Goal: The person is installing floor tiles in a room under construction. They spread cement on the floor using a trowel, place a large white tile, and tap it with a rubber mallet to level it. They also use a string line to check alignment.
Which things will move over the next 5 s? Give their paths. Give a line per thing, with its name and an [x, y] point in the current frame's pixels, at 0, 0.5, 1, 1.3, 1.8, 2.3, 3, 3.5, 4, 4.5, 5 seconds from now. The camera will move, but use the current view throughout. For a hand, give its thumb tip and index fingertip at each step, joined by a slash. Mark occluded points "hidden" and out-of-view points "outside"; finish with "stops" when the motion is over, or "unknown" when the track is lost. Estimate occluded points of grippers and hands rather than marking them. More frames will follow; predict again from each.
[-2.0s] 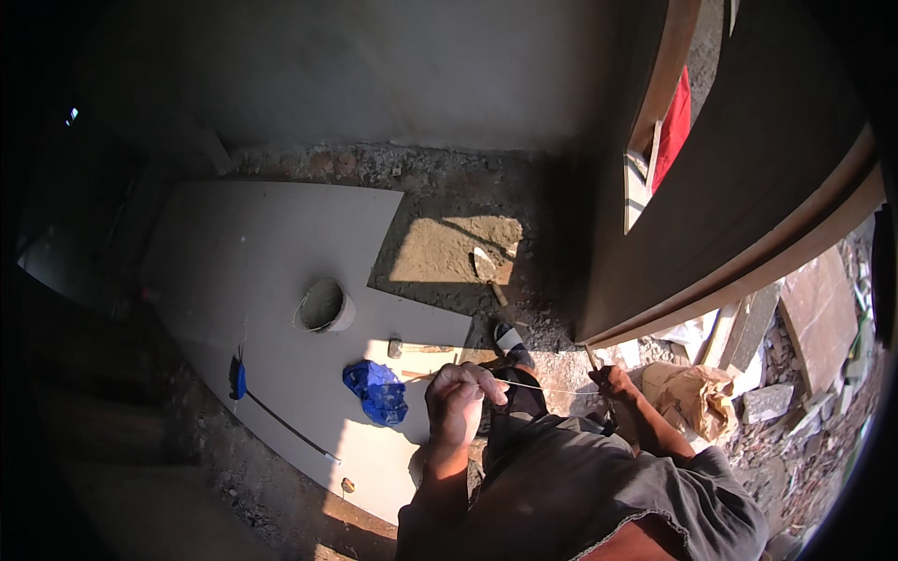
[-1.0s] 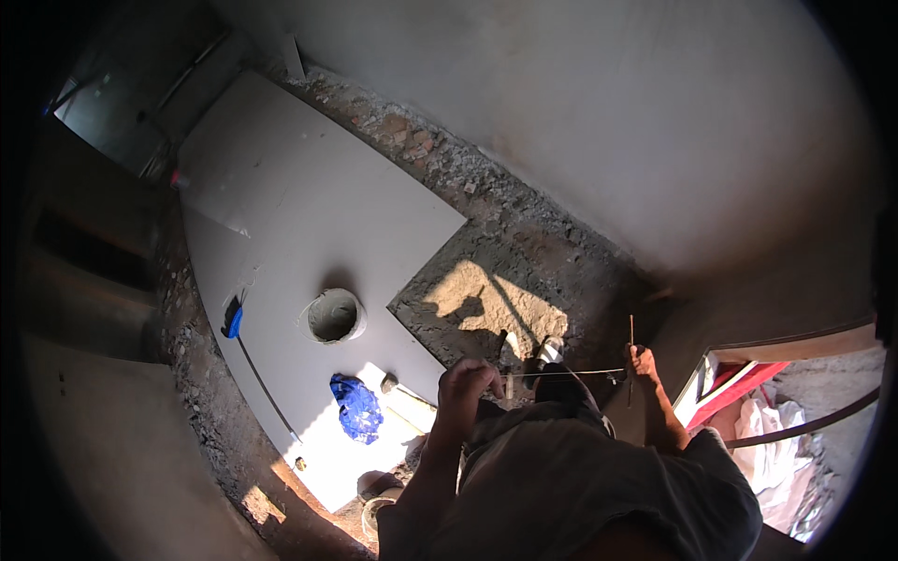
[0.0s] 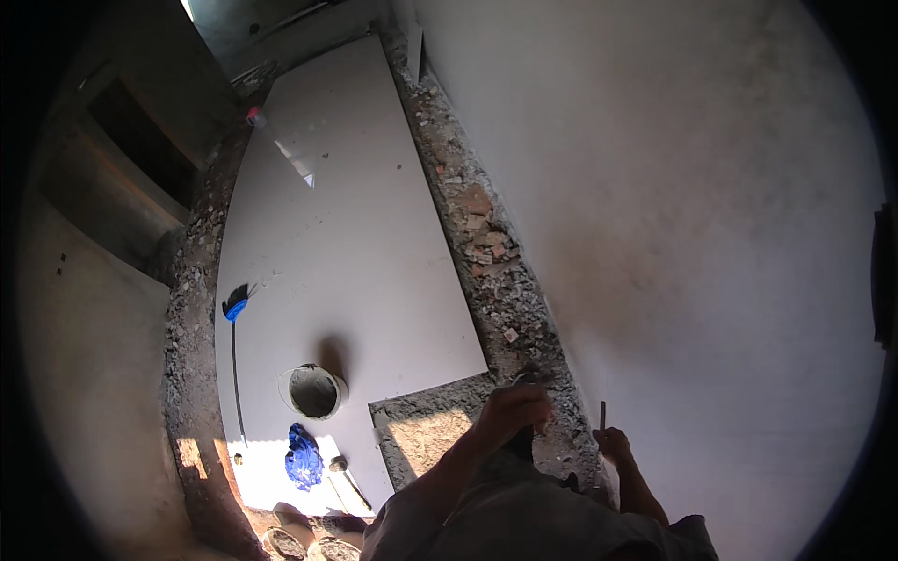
wooden stick spool wound with string: [602, 428] [554, 289] [528, 218] [508, 189] [477, 151] [421, 75] [407, 58] [383, 44] [361, 31] [356, 13] [345, 40]
white string line: hidden hidden hidden [447, 172] [415, 119] [394, 58] [375, 52] [365, 43] [355, 35] [353, 11] [350, 15]
left hand: [543, 410]/[542, 419] [452, 298]/[452, 292] [438, 156]/[438, 151] [409, 114]/[411, 115] [393, 67]/[395, 71] [382, 31]/[383, 34] [357, 40]/[359, 43] [345, 41]/[347, 45] [347, 44]/[351, 49] [358, 45]/[350, 43] [359, 37]/[357, 37]
right hand: [595, 432]/[602, 438] [542, 282]/[555, 287] [517, 217]/[529, 216] [499, 184]/[506, 187] [465, 143]/[477, 150] [414, 63]/[422, 72] [400, 53]/[404, 58] [389, 34]/[393, 39] [359, 25]/[365, 29] [350, 10]/[357, 12] [353, 1]/[356, 5]

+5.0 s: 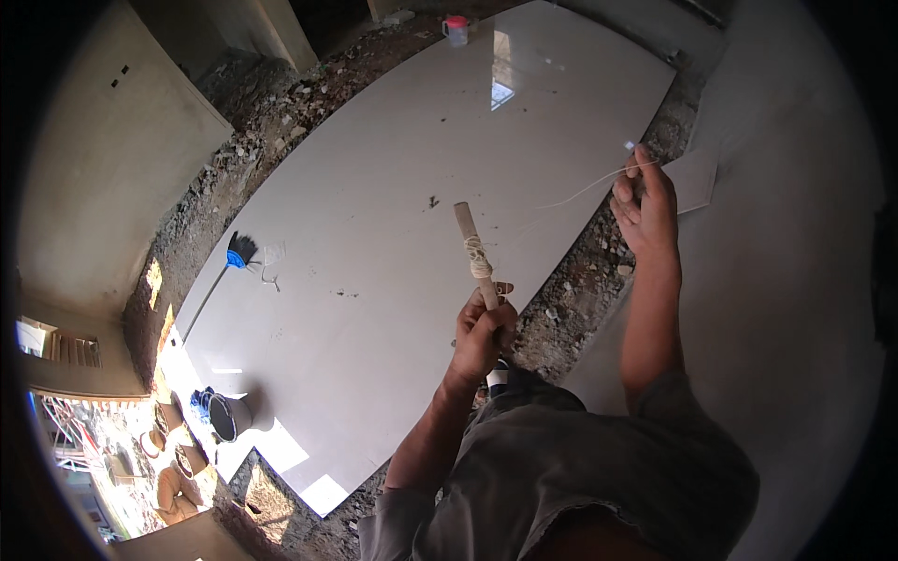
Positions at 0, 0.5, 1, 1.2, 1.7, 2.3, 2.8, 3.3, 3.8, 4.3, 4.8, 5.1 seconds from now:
wooden stick spool wound with string: [478, 262] [401, 281] [392, 281] [376, 285] [328, 295] [386, 318] [401, 344] [390, 346] [351, 380] stops
white string line: [578, 194] [559, 218] [509, 289] [497, 271] [433, 326] [427, 279] [456, 260] [467, 212] [343, 315] [411, 214] [429, 310] [435, 341]
left hand: [503, 308]/[510, 291] [436, 295]/[448, 310] [427, 279]/[438, 292] [406, 280]/[422, 283] [359, 284]/[371, 272] [420, 329]/[428, 319] [422, 358]/[414, 345] [415, 355]/[403, 346] [379, 320]/[371, 297] [304, 324]/[312, 318] [403, 351]/[386, 316] [433, 352]/[436, 343]
right hand: [645, 150]/[636, 178] [624, 172]/[618, 206] [616, 297]/[613, 319] [607, 262]/[607, 294] [509, 383]/[498, 378] [422, 296]/[432, 288] [469, 229]/[478, 231] [482, 166]/[491, 165] [317, 315]/[328, 295] [526, 135]/[534, 137] [435, 321]/[446, 337] [433, 332]/[443, 341]

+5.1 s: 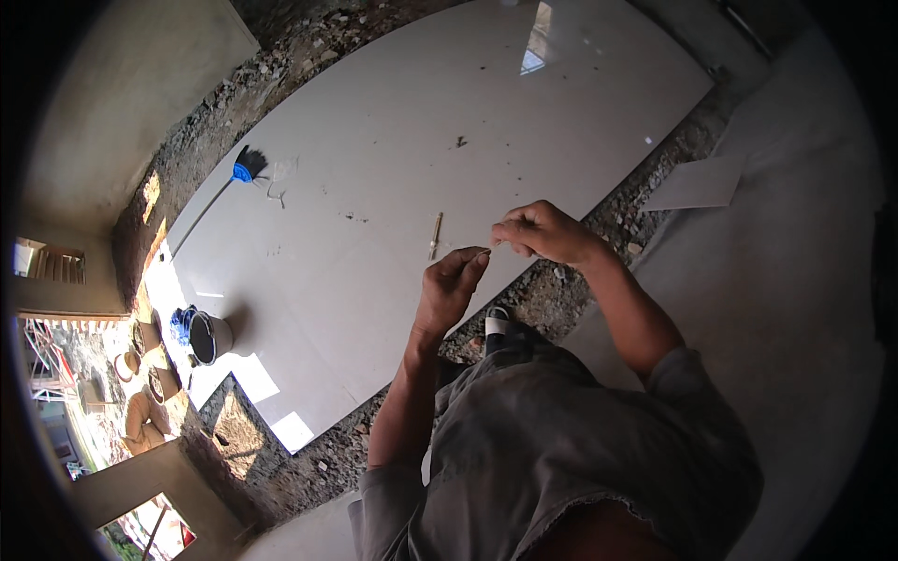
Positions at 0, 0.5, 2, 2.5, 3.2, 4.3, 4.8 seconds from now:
white string line: [491, 247] [478, 247] [454, 263] [443, 261] [444, 260] [454, 280] [466, 270]
metal nail: hidden hidden [470, 267] [461, 262] [458, 270] [437, 272] [461, 240]
left hand: [486, 258]/[486, 252] [465, 265]/[470, 265] [454, 273]/[457, 271] [438, 269]/[445, 269] [450, 278]/[447, 274] [447, 289]/[446, 283] [465, 288]/[462, 286]
right hand: [497, 232]/[500, 247] [498, 229]/[497, 231] [476, 275]/[474, 269] [476, 274]/[474, 267] [473, 281]/[474, 276] [467, 289]/[457, 266] [468, 255]/[470, 245]

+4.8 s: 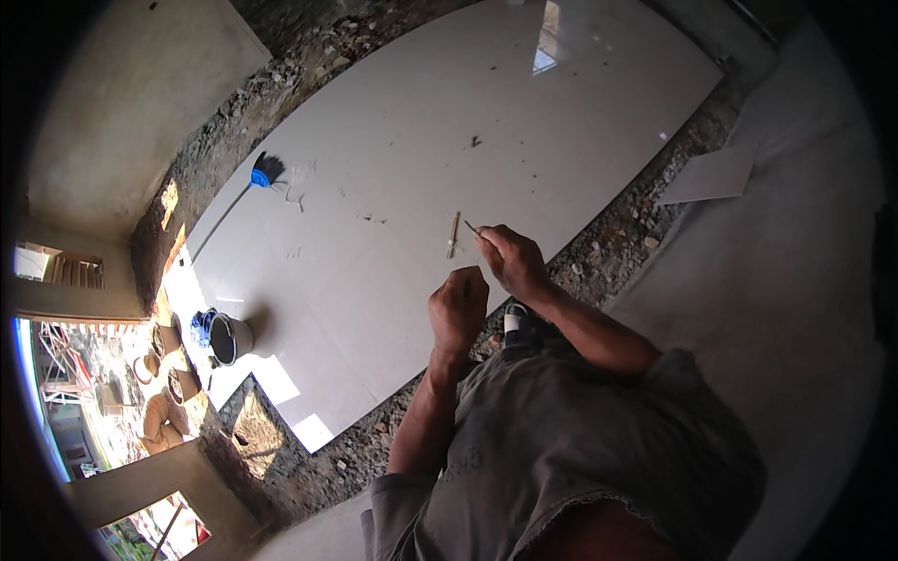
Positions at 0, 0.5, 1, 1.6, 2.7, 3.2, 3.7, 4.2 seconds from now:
white string line: [478, 258] [472, 264] [463, 274] [464, 324] [453, 305] [514, 275] [571, 258] [556, 248]
metal nail: [473, 229] [470, 242] [462, 264] hidden [468, 306] [522, 302] [585, 263] [567, 249]
left hand: [478, 276]/[476, 274] [464, 278]/[463, 277] [460, 284]/[461, 282] [459, 317]/[460, 313] [431, 313]/[436, 309] [497, 266]/[499, 264] [556, 250]/[553, 250] [535, 246]/[532, 246]
right hand: [481, 243]/[482, 233] [481, 261]/[479, 247] [472, 286]/[466, 277] [472, 329]/[476, 323] [478, 309]/[463, 294] [529, 288]/[528, 282] [588, 265]/[588, 266] [572, 252]/[571, 252]

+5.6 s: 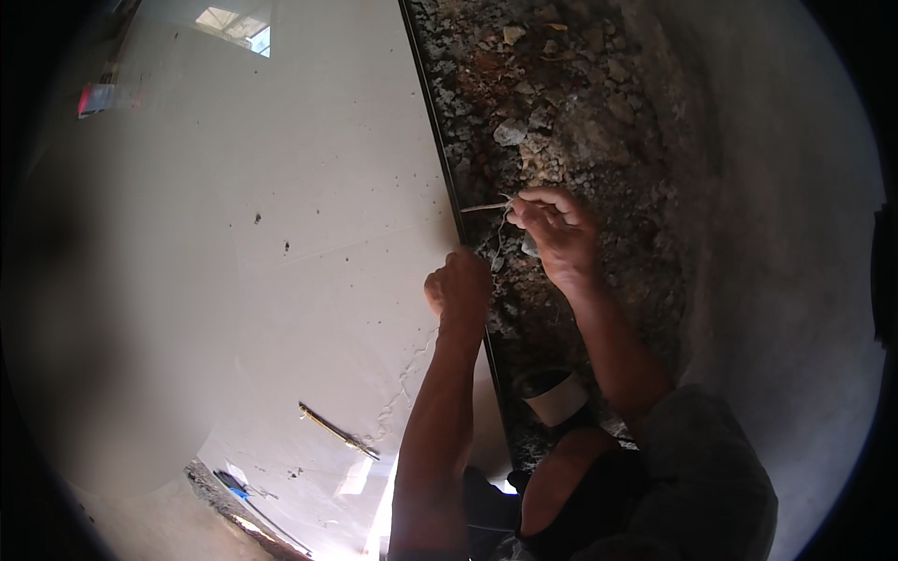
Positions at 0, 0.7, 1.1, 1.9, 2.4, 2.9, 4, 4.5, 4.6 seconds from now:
white string line: [498, 238] [415, 358] [412, 359] [411, 361] [411, 359] [411, 362] [416, 364] [422, 355] [409, 367]
metal nail: [484, 208] [465, 213] [464, 214] [465, 213] [465, 212] hidden hidden hidden hidden
left hand: [470, 263]/[466, 267] [487, 269]/[481, 269] [488, 268]/[481, 268] [491, 271]/[484, 272] [497, 267]/[482, 262] [502, 276]/[480, 263] [492, 351]/[482, 339] [386, 375]/[371, 373] [343, 396]/[322, 410]
right hand: [521, 211]/[522, 195] [477, 210]/[477, 205] [475, 214]/[475, 208] [466, 227]/[463, 223] [484, 211]/[483, 204] [468, 225]/[477, 219] [474, 259]/[476, 255] [415, 245]/[416, 231] [404, 255]/[404, 235]

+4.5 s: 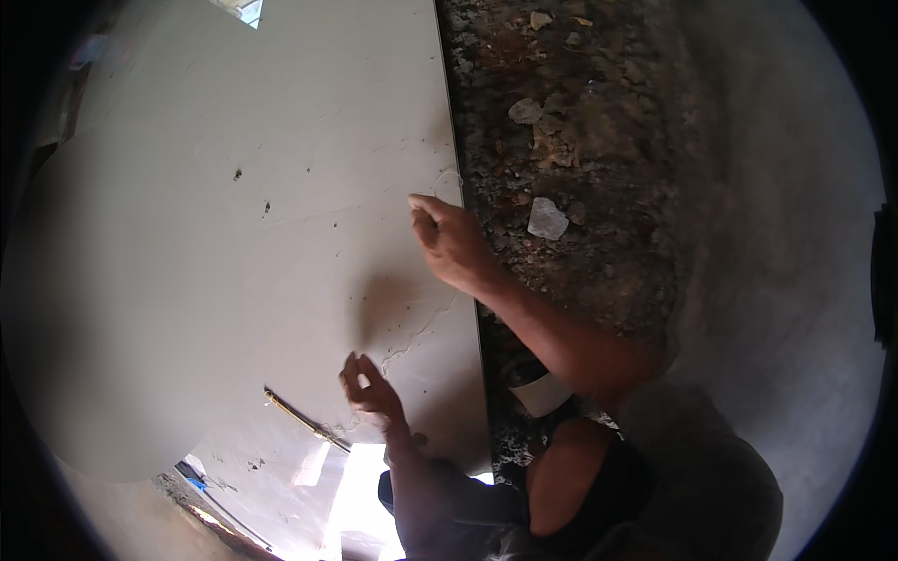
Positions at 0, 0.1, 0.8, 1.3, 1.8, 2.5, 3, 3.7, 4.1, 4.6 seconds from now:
wooden stick spool wound with string: [307, 421] [307, 421] [279, 479] hidden hidden outside outside outside outside outside
white string line: [414, 337] [396, 350] [336, 395] hidden hidden hidden hidden hidden hidden hidden
left hand: [364, 359]/[347, 357] [314, 382]/[289, 396] [273, 472]/[276, 462] unknown
right hand: [416, 214]/[416, 201] [399, 226]/[399, 206] [342, 416]/[311, 381] unknown

